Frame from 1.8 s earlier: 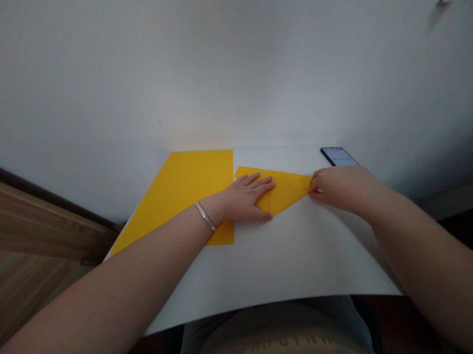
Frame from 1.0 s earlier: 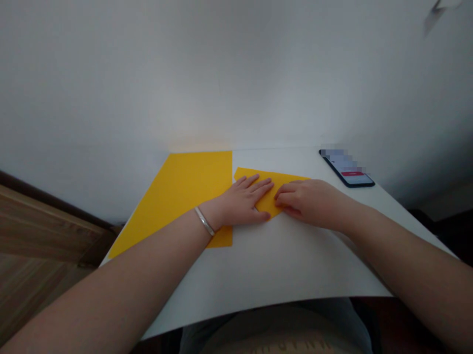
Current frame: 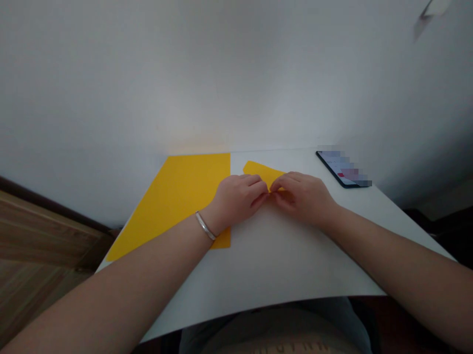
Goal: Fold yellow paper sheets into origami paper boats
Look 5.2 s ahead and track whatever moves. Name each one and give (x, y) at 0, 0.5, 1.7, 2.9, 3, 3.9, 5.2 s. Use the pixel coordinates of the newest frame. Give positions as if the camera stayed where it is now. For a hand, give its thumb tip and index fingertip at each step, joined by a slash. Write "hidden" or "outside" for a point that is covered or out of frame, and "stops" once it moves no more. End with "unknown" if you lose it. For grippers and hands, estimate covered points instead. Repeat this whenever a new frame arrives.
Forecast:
folded yellow paper sheet: (267, 177) (266, 178) (262, 176) (266, 173) (266, 173) (265, 174) (267, 186)
left hand: (267, 193)/(260, 195) (259, 189)/(255, 194) (247, 182)/(246, 186) (252, 186)/(253, 186) (252, 188)/(252, 188) (249, 185)/(248, 188) (249, 191)/(259, 192)
right hand: (278, 193)/(275, 192) (288, 187)/(284, 187) (299, 179)/(296, 177) (284, 181)/(281, 184) (285, 181)/(282, 183) (292, 181)/(287, 181) (279, 209)/(273, 199)

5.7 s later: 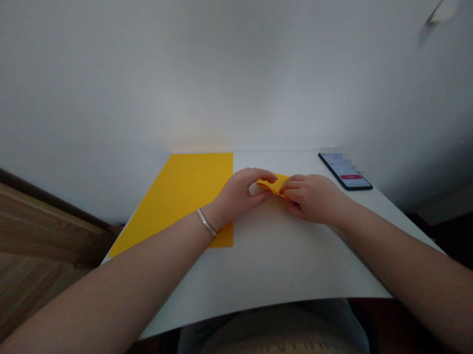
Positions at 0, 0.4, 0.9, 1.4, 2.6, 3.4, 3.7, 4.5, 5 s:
folded yellow paper sheet: (276, 186) (276, 187) (273, 193) (273, 192) (274, 198) (274, 199) (274, 199) (269, 202) (269, 204)
left hand: (270, 191)/(275, 184) (258, 194)/(260, 195) (254, 207)/(253, 205) (269, 213)/(258, 210) (264, 205)/(258, 207) (260, 205)/(257, 202) (262, 203)/(258, 203) (260, 204)/(253, 201) (260, 206)/(253, 202)
right hand: (287, 201)/(284, 202) (285, 206)/(284, 202) (285, 204)/(281, 206) (281, 206)/(278, 207) (298, 204)/(297, 205) (314, 205)/(315, 205) (292, 205)/(284, 196) (273, 203)/(268, 198) (275, 205)/(273, 203)

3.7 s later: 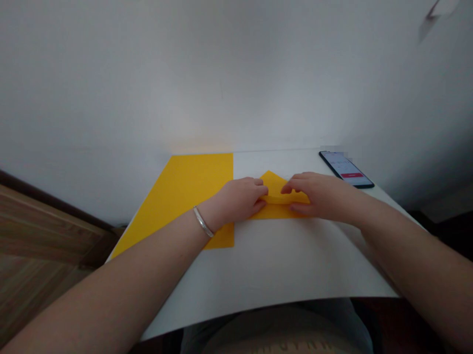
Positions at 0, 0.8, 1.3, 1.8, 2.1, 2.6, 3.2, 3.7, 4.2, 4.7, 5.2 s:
left hand: (264, 202)/(259, 202) (262, 203)/(255, 200) (262, 205)/(254, 200) (262, 206)/(255, 200) (259, 207)/(252, 200) (244, 209)/(245, 201) (237, 209)/(249, 193) (274, 206)/(274, 188) (269, 201)/(276, 182) (267, 199)/(278, 185) (265, 200)/(275, 188)
right hand: (295, 203)/(286, 194) (276, 201)/(270, 196) (277, 203)/(275, 202) (275, 206)/(278, 203) (277, 205)/(274, 199) (280, 207)/(279, 200) (281, 209)/(282, 201) (279, 206)/(282, 201) (282, 205)/(285, 198) (296, 203)/(301, 199) (302, 201)/(313, 200)

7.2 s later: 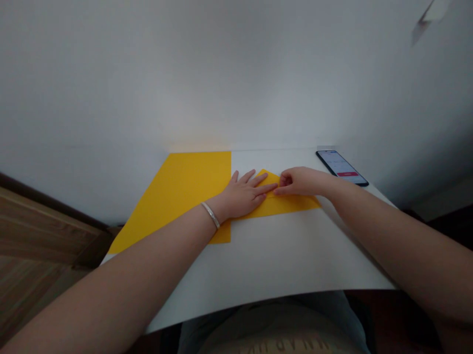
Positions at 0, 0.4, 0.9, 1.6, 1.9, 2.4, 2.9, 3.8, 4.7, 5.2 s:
folded yellow paper sheet: (270, 196) (271, 196) (269, 196) (267, 197) (267, 197) (267, 197) (267, 197) (272, 193) (275, 176) (256, 160)
left hand: (266, 195)/(276, 185) (269, 195)/(278, 184) (257, 197)/(271, 190) (253, 194)/(267, 198) (267, 194)/(269, 194) (269, 196)/(270, 191) (254, 200)/(259, 179) (260, 194)/(256, 176) (261, 185)/(264, 167) (223, 140)/(258, 146)
right hand: (276, 192)/(284, 191) (269, 197)/(281, 191) (288, 197)/(300, 192) (306, 195)/(313, 190) (306, 196)/(311, 191) (306, 194)/(312, 190) (305, 196)/(312, 191) (285, 190)/(290, 181) (292, 149)/(277, 163) (269, 197)/(258, 161)

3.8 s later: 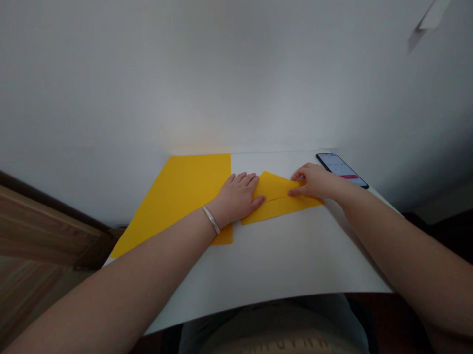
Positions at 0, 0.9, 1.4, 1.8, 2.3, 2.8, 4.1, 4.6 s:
folded yellow paper sheet: (276, 196) (279, 180) (262, 165) (267, 180) (271, 192) (272, 189) stops
left hand: (265, 197)/(260, 179) (267, 189)/(269, 171) (231, 146)/(264, 152) (247, 153)/(262, 166) (249, 187)/(260, 186) (275, 206)/(269, 196) (260, 193)/(256, 199) (259, 194)/(256, 200)
right hand: (289, 194)/(293, 185) (296, 154)/(281, 167) (275, 201)/(264, 166) (282, 191)/(267, 186) (282, 208)/(270, 200) (286, 204)/(274, 201) (288, 192)/(288, 196) (294, 194)/(294, 195)

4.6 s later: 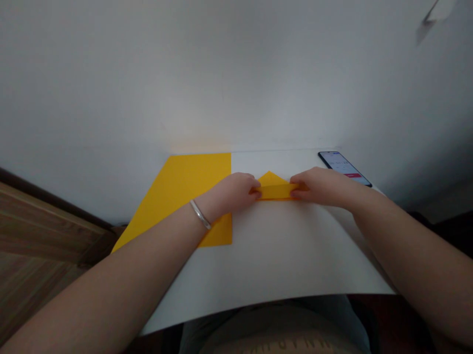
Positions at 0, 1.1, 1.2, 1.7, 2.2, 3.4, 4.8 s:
left hand: (258, 193)/(255, 198) (267, 196)/(257, 197) (269, 196)/(259, 197) (263, 200)/(258, 193) (255, 202)/(256, 188) (243, 206)/(251, 190) (273, 203)/(274, 182)
right hand: (295, 193)/(295, 194) (284, 196)/(283, 192) (278, 195)/(280, 194) (275, 193)/(281, 195) (277, 195)/(281, 196) (278, 196)/(283, 196) (297, 195)/(302, 194)

